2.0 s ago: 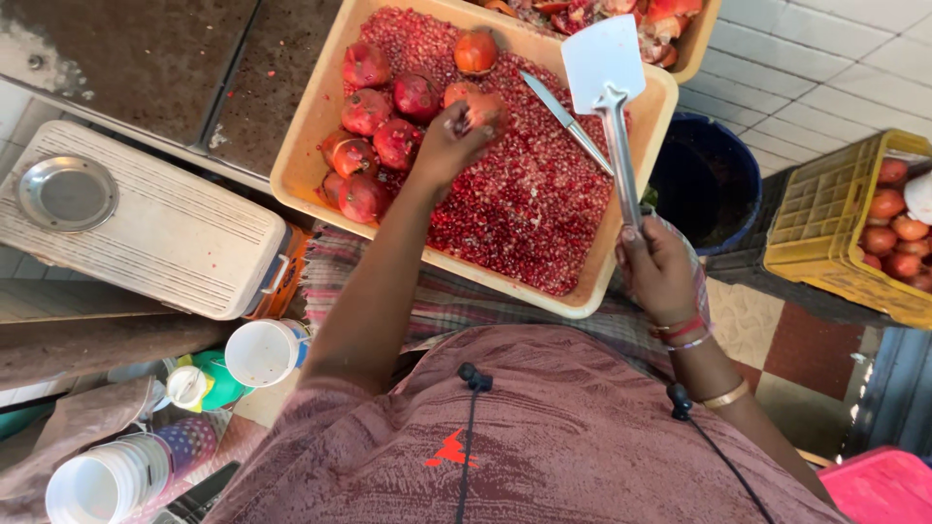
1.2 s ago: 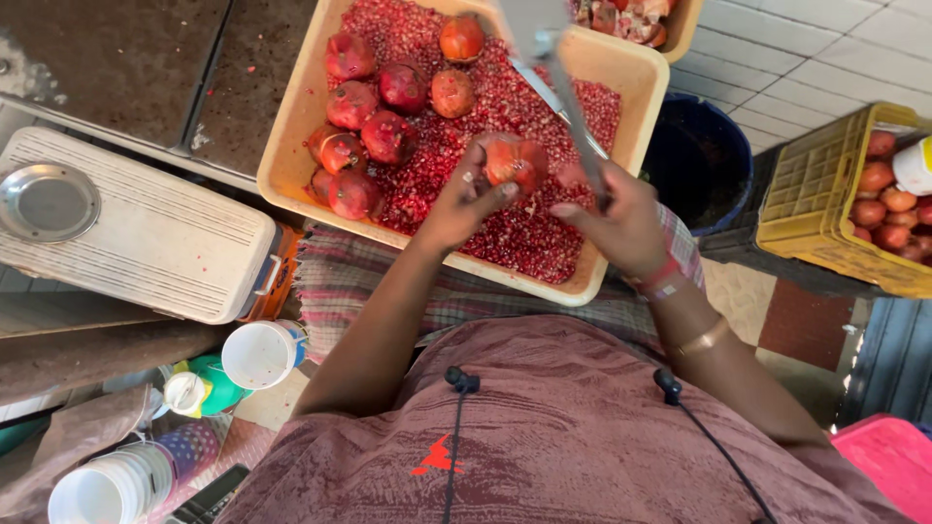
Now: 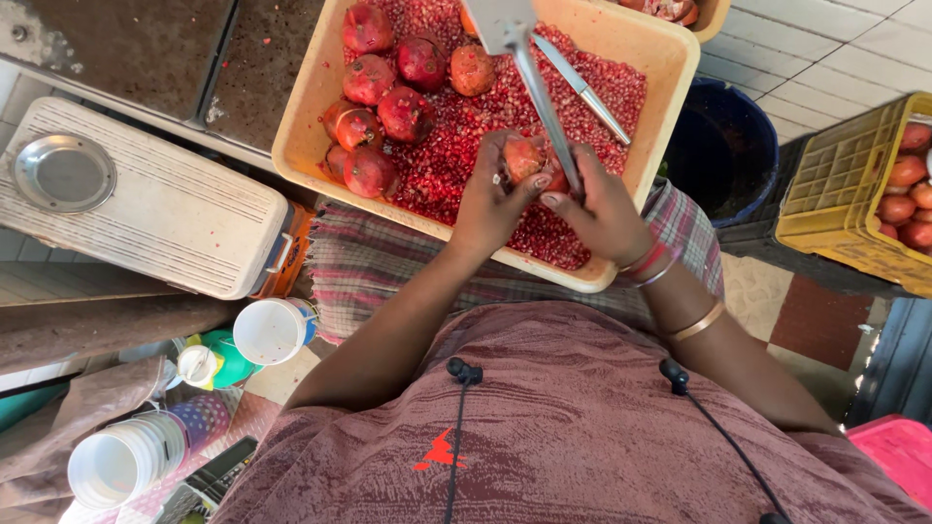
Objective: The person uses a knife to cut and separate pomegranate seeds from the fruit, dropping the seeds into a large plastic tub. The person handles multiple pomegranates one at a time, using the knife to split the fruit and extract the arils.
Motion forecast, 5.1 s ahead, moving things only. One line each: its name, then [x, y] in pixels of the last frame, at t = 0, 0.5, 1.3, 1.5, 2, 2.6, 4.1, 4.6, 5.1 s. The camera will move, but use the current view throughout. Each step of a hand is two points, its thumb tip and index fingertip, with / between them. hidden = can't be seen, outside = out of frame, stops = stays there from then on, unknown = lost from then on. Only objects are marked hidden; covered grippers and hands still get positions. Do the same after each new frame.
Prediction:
metal spatula: [523, 58] [540, 67] [508, 129] [501, 143] [543, 120] [600, 88] [636, 88] [629, 95] [536, 142]
orange-red pomegranate half: [530, 160] [531, 167] [478, 122] [477, 120] [473, 117] [471, 126] [529, 71] [519, 64] [455, 127]
left hand: [545, 181]/[523, 141] [547, 186]/[522, 144] [416, 111]/[479, 85] [421, 104]/[461, 78] [433, 90]/[470, 80] [441, 104]/[464, 95] [539, 41]/[517, 16] [502, 61]/[506, 32] [397, 108]/[454, 90]
right hand: [542, 200]/[552, 149] [546, 194]/[559, 156] [657, 210]/[644, 217] [593, 217]/[602, 223] [642, 219]/[630, 233] [625, 231]/[623, 240] [630, 219]/[620, 238] [644, 216]/[637, 239] [620, 235]/[620, 249]

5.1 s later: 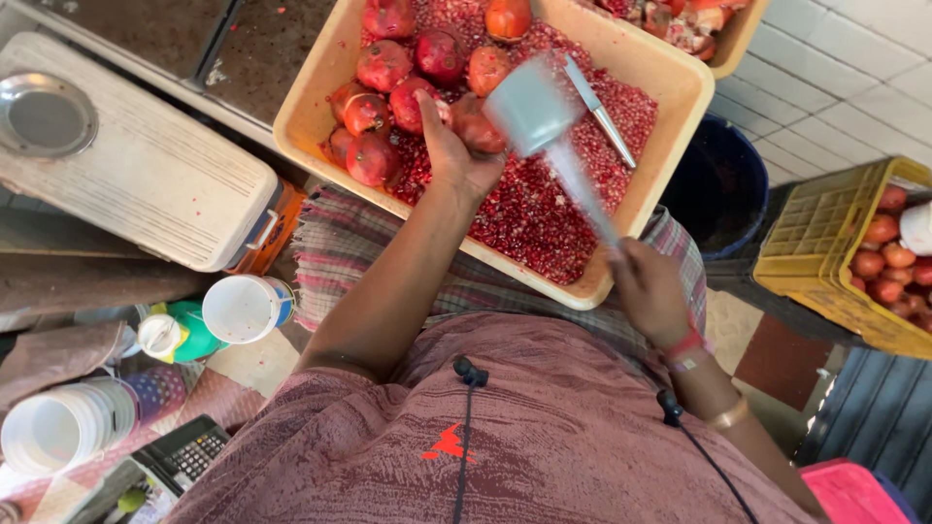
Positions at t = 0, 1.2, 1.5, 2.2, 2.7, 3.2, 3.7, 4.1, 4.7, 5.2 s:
metal spatula: [556, 148] [838, 210] [826, 207] [801, 201] [525, 188] [664, 124] [667, 133] [593, 90] [612, 95] [623, 97]
orange-red pomegranate half: [475, 122] [500, 131] [501, 142] [478, 136] [521, 97] [564, 58] hidden hidden hidden hidden
orange pomegranate half: [489, 70] [489, 70] [489, 70] [489, 70] [489, 70] [489, 70] [489, 70] [489, 70] [491, 77] [541, 157]
left hand: [419, 93]/[478, 85] [464, 112]/[484, 90] [459, 114]/[494, 99] [435, 116]/[457, 105] [442, 138]/[473, 121] [496, 60]/[527, 65] [483, 143]/[489, 129] [507, 29]/[500, 6] [495, 90]/[479, 39] [492, 103]/[492, 103]
right hand: [627, 252]/[623, 266] [654, 257]/[643, 269] [656, 258]/[644, 267] [640, 272]/[631, 283] [603, 266]/[608, 280] [643, 248]/[636, 276] [644, 246]/[634, 274] [594, 212]/[590, 235] [600, 220]/[592, 237] [606, 220]/[594, 228]

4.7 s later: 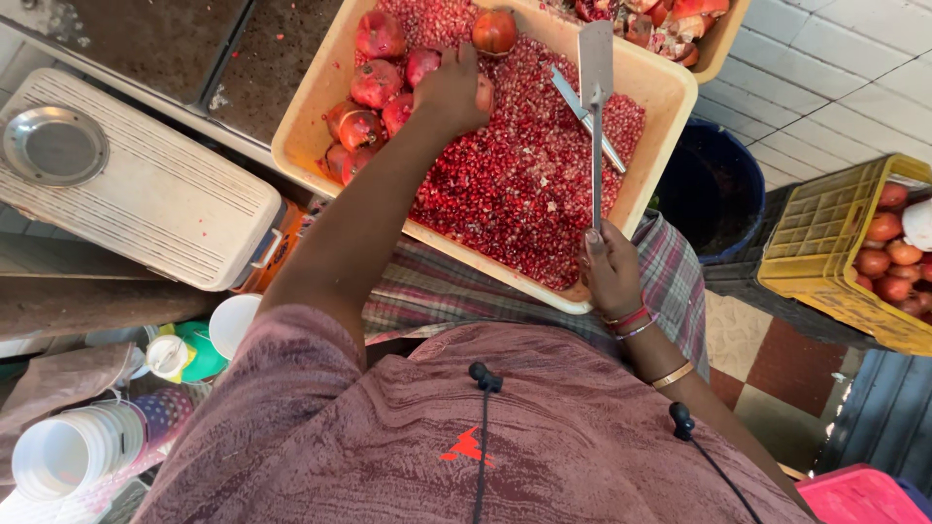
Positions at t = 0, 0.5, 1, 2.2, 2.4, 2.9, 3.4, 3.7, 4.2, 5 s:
metal spatula: [597, 109] [608, 111] [597, 92] [559, 90] [580, 91] [558, 126] [539, 158] [497, 186] [595, 201] [813, 236]
orange pomegranate half: [479, 95] [532, 170] stops
small pomegranate cap piece: hidden [481, 131] [563, 194] [556, 208] [554, 202] [479, 141] [465, 147] [460, 134] [472, 148] [479, 150]
left hand: [485, 106]/[467, 57] [481, 120]/[481, 120] [535, 176]/[554, 177] [552, 209]/[555, 175] [555, 206]/[552, 179] [435, 116]/[469, 114] [437, 129]/[474, 115] [429, 129]/[469, 118] [441, 118]/[465, 114] [428, 124]/[474, 124]
right hand: [591, 231]/[584, 247] [596, 230]/[586, 239] [558, 222]/[564, 194] [562, 221]/[576, 209] [567, 211]/[583, 200] [603, 256]/[599, 266] [610, 266]/[608, 274] [582, 267]/[592, 279] [639, 272]/[629, 284] [665, 280]/[645, 288]

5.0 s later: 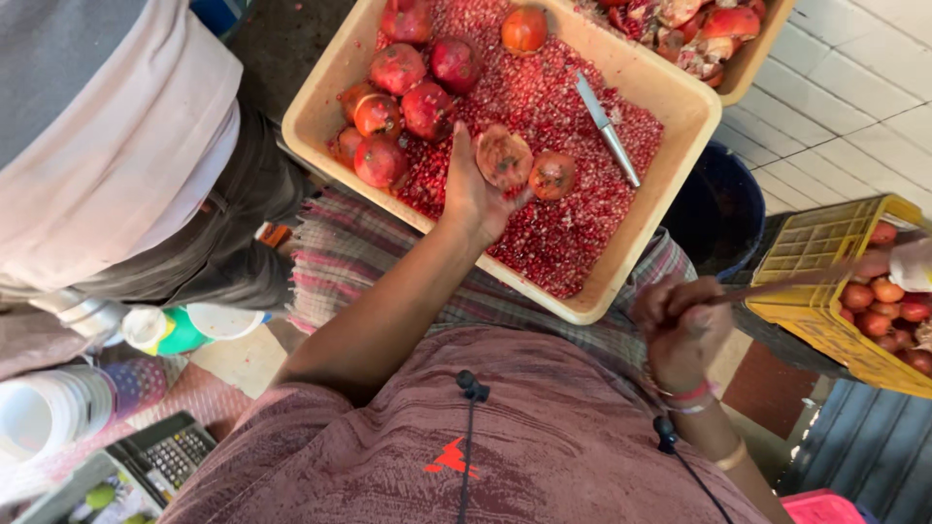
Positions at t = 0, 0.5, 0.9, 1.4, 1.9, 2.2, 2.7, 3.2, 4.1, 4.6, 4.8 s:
metal spatula: [830, 274] [740, 148] [718, 158] [883, 312] [853, 210] [619, 187] [574, 104] [542, 116] [638, 116] [681, 114] [658, 112]
orange pomegranate half: [552, 175] [552, 175] [572, 168] [509, 146] [514, 145] [498, 138] [577, 213] [572, 227] [586, 225] [589, 209] [589, 205]
left hand: [454, 127]/[499, 132] [611, 41]/[608, 40] [564, 196]/[575, 149] [501, 160]/[487, 126] [497, 161]/[491, 121] [485, 153]/[479, 109] [535, 198]/[591, 200] [568, 259]/[581, 206] [597, 247]/[592, 188] [596, 225]/[584, 179] [589, 220]/[579, 174]
right hand: [679, 303]/[657, 308] [690, 282]/[674, 304] [679, 284]/[666, 305] [783, 306]/[740, 305] [763, 282]/[732, 289] [660, 297]/[666, 310] [564, 256]/[589, 190] [560, 262]/[578, 213] [582, 241]/[601, 206] [584, 231]/[612, 202] [575, 239]/[610, 193]

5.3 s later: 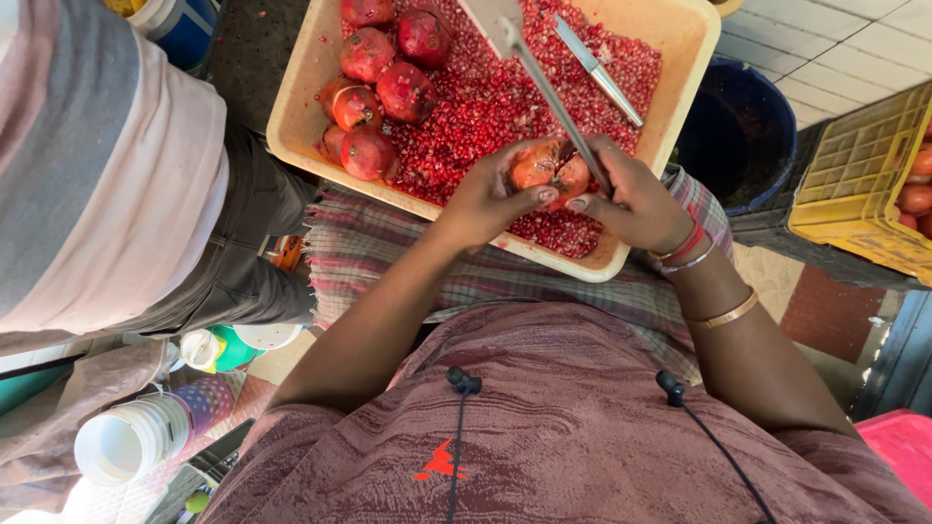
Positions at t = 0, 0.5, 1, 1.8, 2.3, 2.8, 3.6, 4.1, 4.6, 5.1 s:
metal spatula: [524, 55] [597, 47] outside [577, 19] [704, 132] [610, 134] [517, 136] [519, 140] [521, 144] [535, 143]
orange pomegranate half: [549, 172] [543, 146] [531, 135] [525, 142] [465, 127] [484, 116] [472, 128] [484, 116] [466, 118] [476, 119]
left hand: [554, 194]/[558, 145] [554, 163]/[526, 107] [542, 147]/[505, 99] [532, 148]/[511, 106] [392, 118]/[472, 83] [442, 91]/[474, 83] [438, 99]/[467, 98] [450, 92]/[479, 88] [430, 94]/[467, 105] [411, 106]/[463, 89]
right hand: [569, 205]/[566, 144] [561, 180]/[586, 131] [549, 158]/[583, 108] [541, 169]/[572, 121] [668, 200]/[642, 201] [600, 247]/[603, 247] [597, 232]/[612, 239] [716, 244]/[680, 249] [590, 227]/[613, 239] [703, 233]/[677, 249]

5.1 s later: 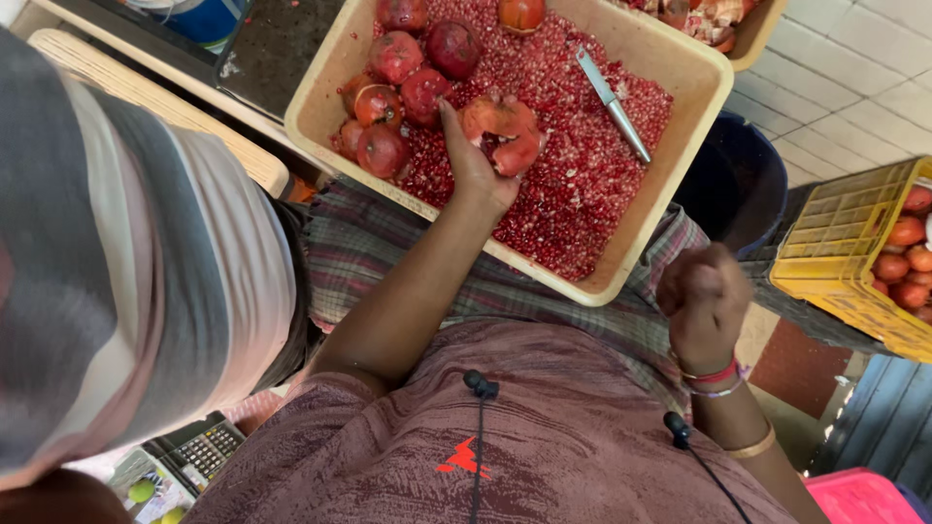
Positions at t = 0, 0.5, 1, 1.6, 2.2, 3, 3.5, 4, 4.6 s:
metal spatula: [558, 165] [574, 166] [590, 156] [608, 145] [544, 174] [616, 128] [714, 123] [688, 111] [663, 84]
orange pomegranate half: [501, 134] [502, 135] [504, 132] [511, 145] [488, 124] [503, 138] [568, 32] hidden hidden
left hand: [441, 112]/[494, 103] [473, 99]/[500, 100] [468, 104]/[491, 102] [460, 103]/[498, 104] [448, 106]/[489, 88] [450, 112]/[490, 101] [512, 4]/[548, 11] [568, 244]/[563, 236] unknown
right hand: [710, 274]/[682, 286] [614, 269]/[620, 269] [688, 278]/[670, 295] [648, 273]/[640, 270] [598, 266]/[614, 279] [649, 270]/[652, 288] [666, 264]/[654, 285] [642, 212]/[634, 233] [613, 225]/[606, 238]

